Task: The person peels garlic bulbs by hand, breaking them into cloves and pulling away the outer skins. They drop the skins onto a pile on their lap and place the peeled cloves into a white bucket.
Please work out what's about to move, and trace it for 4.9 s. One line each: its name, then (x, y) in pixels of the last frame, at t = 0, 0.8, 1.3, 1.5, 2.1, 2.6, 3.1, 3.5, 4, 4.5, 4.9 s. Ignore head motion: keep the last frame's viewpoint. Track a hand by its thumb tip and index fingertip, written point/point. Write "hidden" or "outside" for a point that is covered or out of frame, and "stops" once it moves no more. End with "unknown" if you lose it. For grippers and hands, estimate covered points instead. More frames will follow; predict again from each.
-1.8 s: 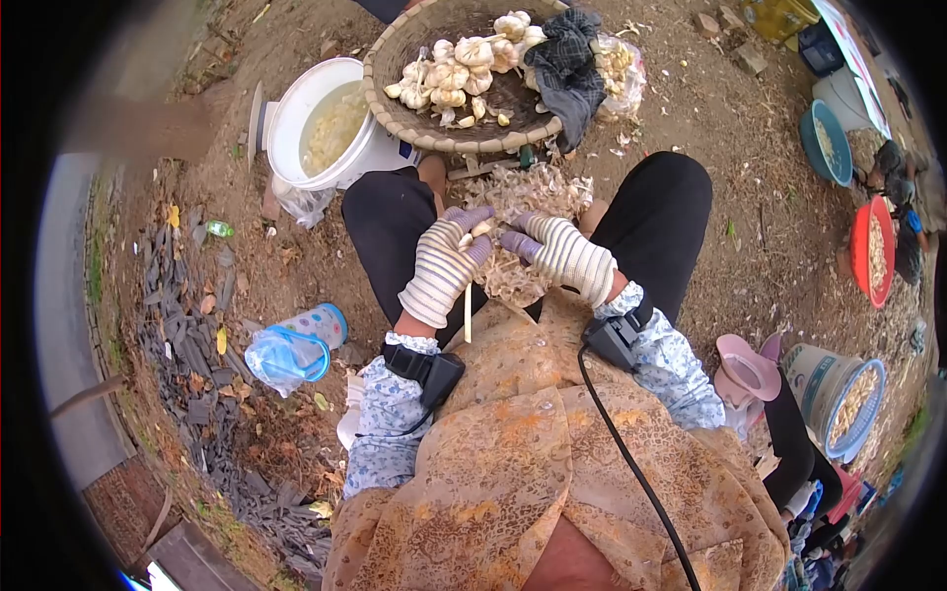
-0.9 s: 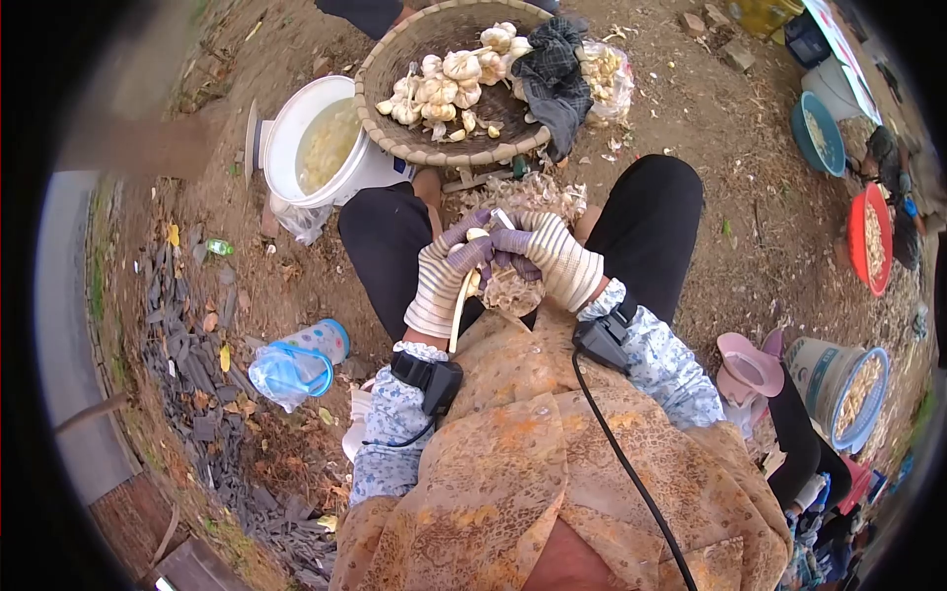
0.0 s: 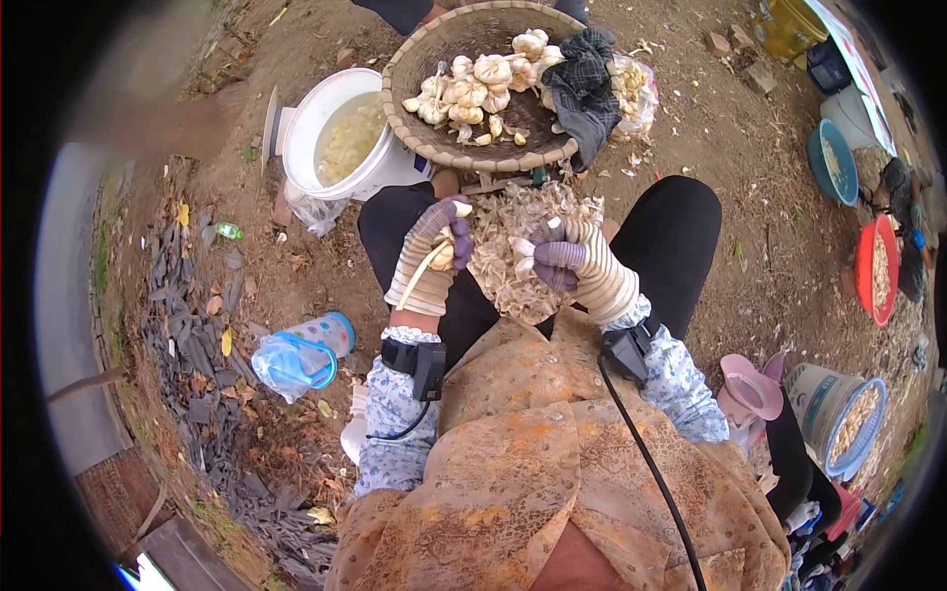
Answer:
garlic bulb with long stalk: (441, 254) (489, 242) (520, 222) (507, 244) (510, 265) (509, 300) (494, 260) (492, 288) (532, 264) (507, 264) (514, 274)
small metal blade: (553, 223) hidden hidden hidden hidden hidden (592, 202) (608, 209) (590, 207) (569, 206) (577, 208)
garlic clove: hidden hidden hidden (555, 230) (538, 222) (543, 219) (564, 223) (583, 223) (566, 235) (549, 232) (535, 229)
left hand: (444, 204)/(463, 201) (473, 185)/(505, 206) (499, 204)/(515, 213) (504, 207)/(522, 215) (526, 224)/(533, 210) (533, 236)/(540, 209) (506, 220)/(518, 219) (522, 252)/(522, 255) (559, 227)/(566, 219) (520, 227)/(525, 223) (524, 234)/(535, 219)
right hand: (541, 249)/(535, 249) (497, 252)/(494, 235) (511, 245)/(512, 234) (567, 211)/(541, 232) (542, 228)/(546, 236) (531, 230)/(527, 232) (580, 206)/(565, 225) (594, 211)/(586, 226) (578, 221)/(571, 231) (552, 214)/(548, 222) (532, 242)/(533, 234)

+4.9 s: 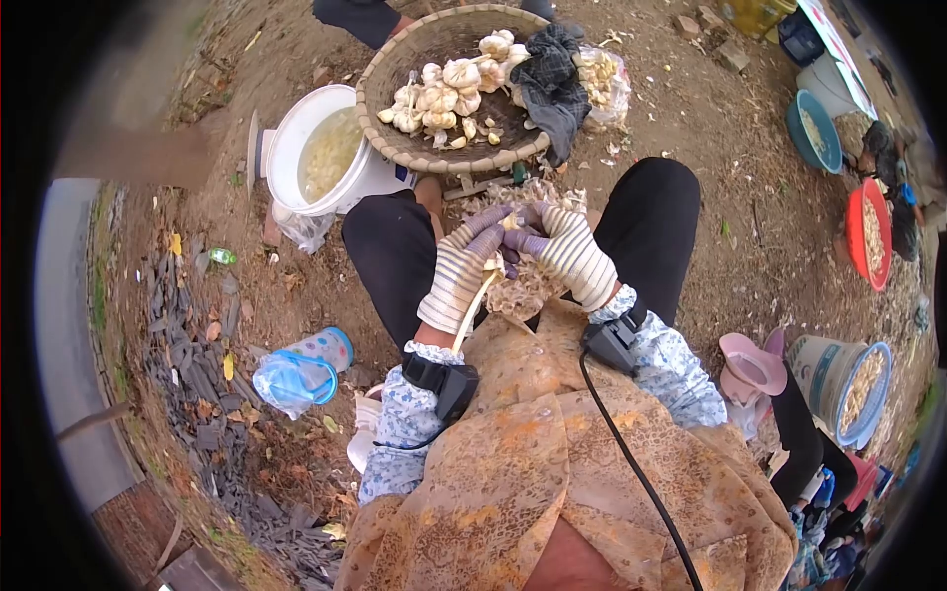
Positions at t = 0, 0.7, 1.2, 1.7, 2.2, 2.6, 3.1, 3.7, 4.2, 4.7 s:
garlic bulb with long stalk: (493, 267) (470, 264) (488, 275) (473, 272) (466, 278) (472, 277) (478, 279) (476, 285) (472, 275) (486, 275)
small metal blade: (548, 196) (563, 199) (539, 209) (497, 236) hidden hidden hidden hidden (501, 222) (513, 215)
garlic clove: (509, 222) (486, 228) (503, 230) (489, 245) (487, 252) (490, 251) (497, 244) (495, 255) (484, 236) (496, 241)
left hand: (498, 227)/(510, 212) (469, 225)/(489, 215) (508, 235)/(510, 223) (480, 229)/(490, 230) (471, 239)/(485, 243) (477, 236)/(493, 235) (485, 232)/(502, 245) (486, 247)/(498, 242) (476, 236)/(486, 227) (484, 242)/(495, 235)
right hand: (508, 234)/(508, 227) (547, 206)/(526, 213) (524, 222)/(509, 226) (497, 247)/(497, 250) (503, 263)/(501, 255) (503, 263)/(497, 252) (506, 261)/(499, 257) (509, 253)/(505, 271) (500, 234)/(500, 250) (504, 238)/(500, 246)

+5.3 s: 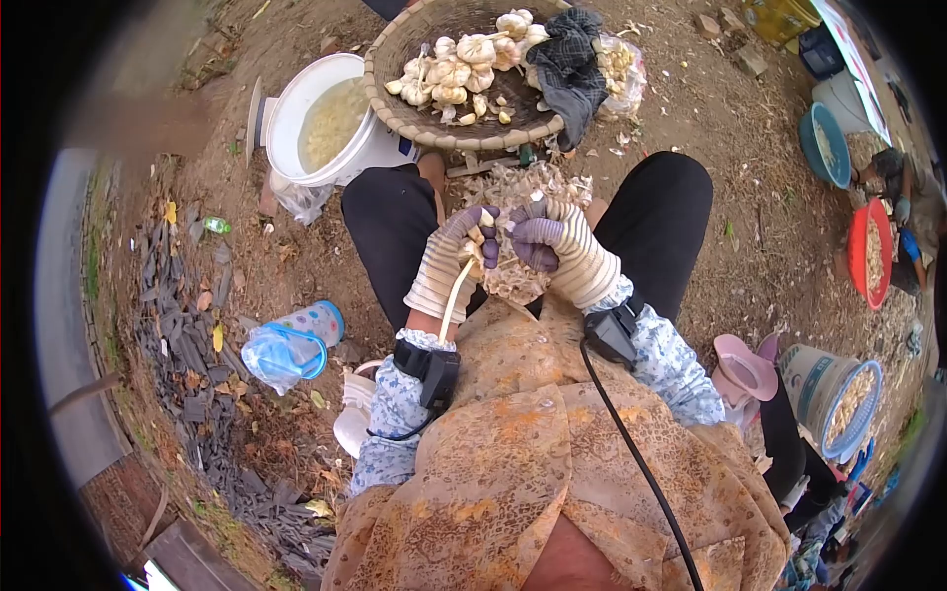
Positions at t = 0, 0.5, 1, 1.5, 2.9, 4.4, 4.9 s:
garlic bulb with long stalk: (471, 256) (483, 255) (325, 183) (490, 234) (493, 242) (473, 255) (462, 265)
small metal blade: (537, 197) (518, 198) (548, 187) hidden (563, 174) hidden hidden
garlic clove: hidden hidden hidden (505, 181) (509, 214) (497, 219) (492, 231)
left hand: (476, 210)/(492, 216) (487, 214)/(501, 211) (307, 135)/(318, 134) (493, 180)/(507, 173) (503, 202)/(514, 199) (490, 205)/(494, 209) (485, 216)/(500, 223)
right hand: (521, 223)/(519, 229) (506, 218)/(509, 224) (534, 204)/(529, 201) (494, 207)/(500, 200) (556, 186)/(538, 204) (511, 231)/(506, 233) (509, 244)/(506, 234)

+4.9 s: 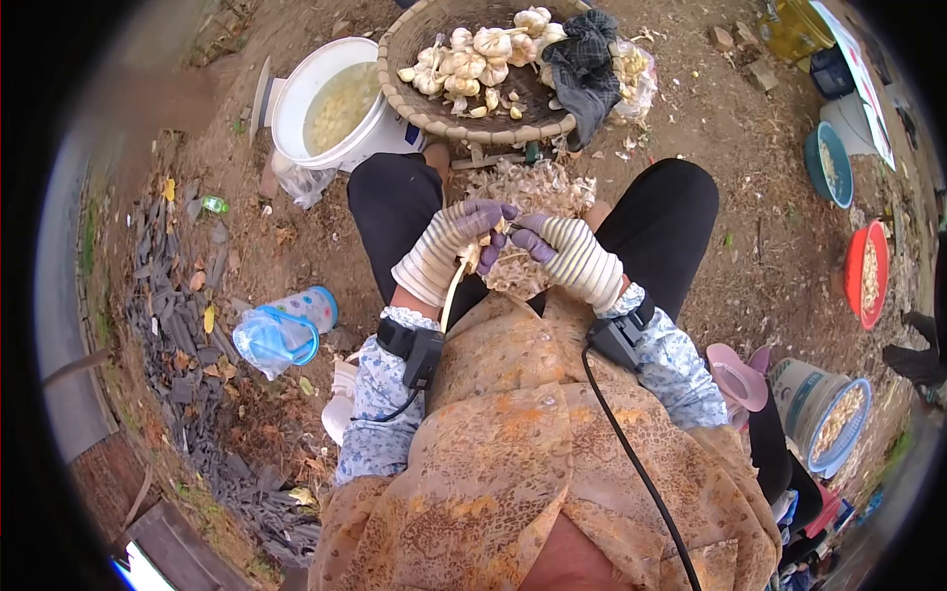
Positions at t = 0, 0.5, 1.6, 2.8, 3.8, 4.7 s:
garlic bulb with long stalk: (469, 257) (455, 246) (477, 253) (452, 251) (429, 215) (489, 227)
small metal blade: hidden (512, 235) hidden (524, 219) (494, 245) (552, 169)
garlic clove: (502, 225) (479, 205) (498, 221) (476, 212) (437, 167) hidden
left hand: (495, 209)/(510, 217) (468, 198)/(486, 199) (488, 205)/(504, 218) (469, 206)/(487, 205) (425, 168)/(434, 165) (496, 170)/(506, 170)
right hand: (518, 239)/(515, 229) (525, 236)/(520, 250) (522, 232)/(513, 241) (530, 218)/(527, 239) (500, 248)/(499, 256) (533, 187)/(536, 198)

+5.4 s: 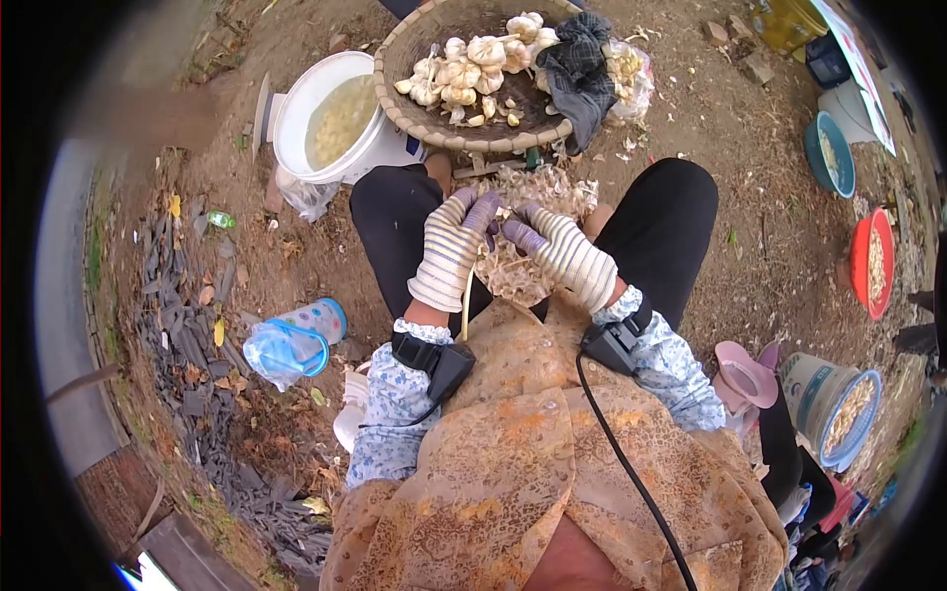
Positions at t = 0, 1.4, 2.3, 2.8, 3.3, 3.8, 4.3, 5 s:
garlic bulb with long stalk: (478, 257) (480, 256) (473, 264) (469, 268) (483, 256) (438, 230) (471, 201) (516, 218)
small metal blade: hidden hidden hidden (533, 201) (533, 194) (568, 180) hidden hidden
garlic clove: (502, 214) (506, 217) (497, 226) (491, 220) (505, 216) (458, 187) hidden hidden
left hand: (492, 199)/(499, 201) (498, 202)/(509, 205) (484, 231)/(503, 203) (502, 235)/(502, 206) (487, 204)/(512, 208) (451, 178)/(466, 174) (460, 143)/(486, 157) (499, 178)/(512, 175)
right hand: (506, 229)/(506, 223) (517, 234)/(514, 235) (508, 242)/(516, 233) (527, 206)/(522, 223) (524, 212)/(524, 222) (568, 193)/(558, 193) (493, 212)/(494, 186) (524, 203)/(511, 204)

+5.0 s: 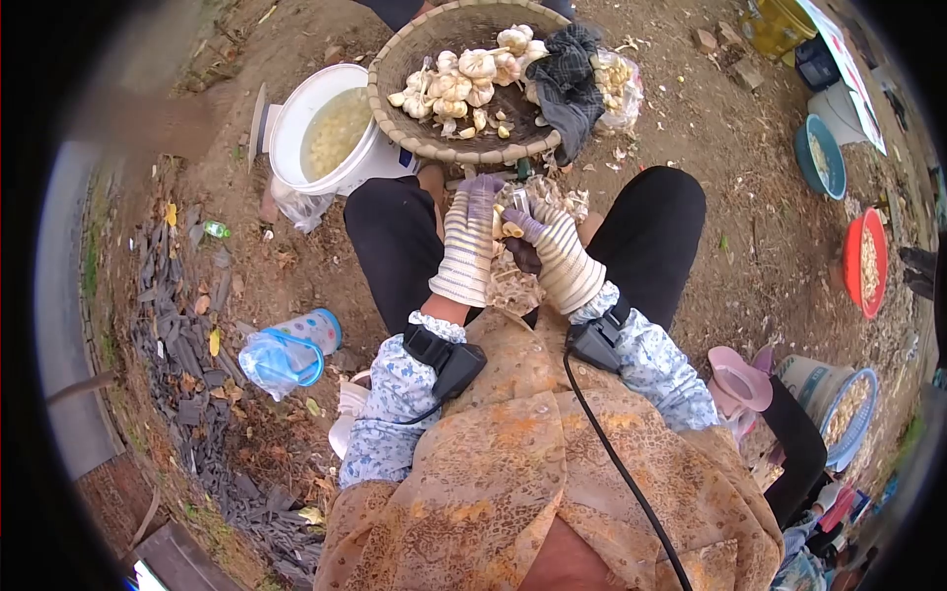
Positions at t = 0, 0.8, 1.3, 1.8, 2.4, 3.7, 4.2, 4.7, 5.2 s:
garlic bulb with long stalk: (505, 228) (491, 249) (507, 261) (490, 245) (485, 258) hidden hidden hidden hidden
garlic clove: hidden hidden hidden (498, 212) hidden (451, 205) (484, 221) (487, 238) (495, 238)
left hand: (487, 189)/(501, 185) (493, 198)/(510, 210) (512, 211)/(527, 207) (486, 204)/(505, 208) (487, 200)/(500, 197) (442, 198)/(450, 202) (474, 212)/(483, 218) (475, 225)/(489, 230) (486, 224)/(499, 228)
right hand: (511, 213)/(500, 214) (493, 247)/(495, 223) (519, 221)/(520, 184) (560, 189)/(560, 175) (503, 206)/(503, 193) (518, 259)/(503, 264) (501, 235)/(496, 244) (502, 247)/(494, 245) (504, 243)/(496, 242)

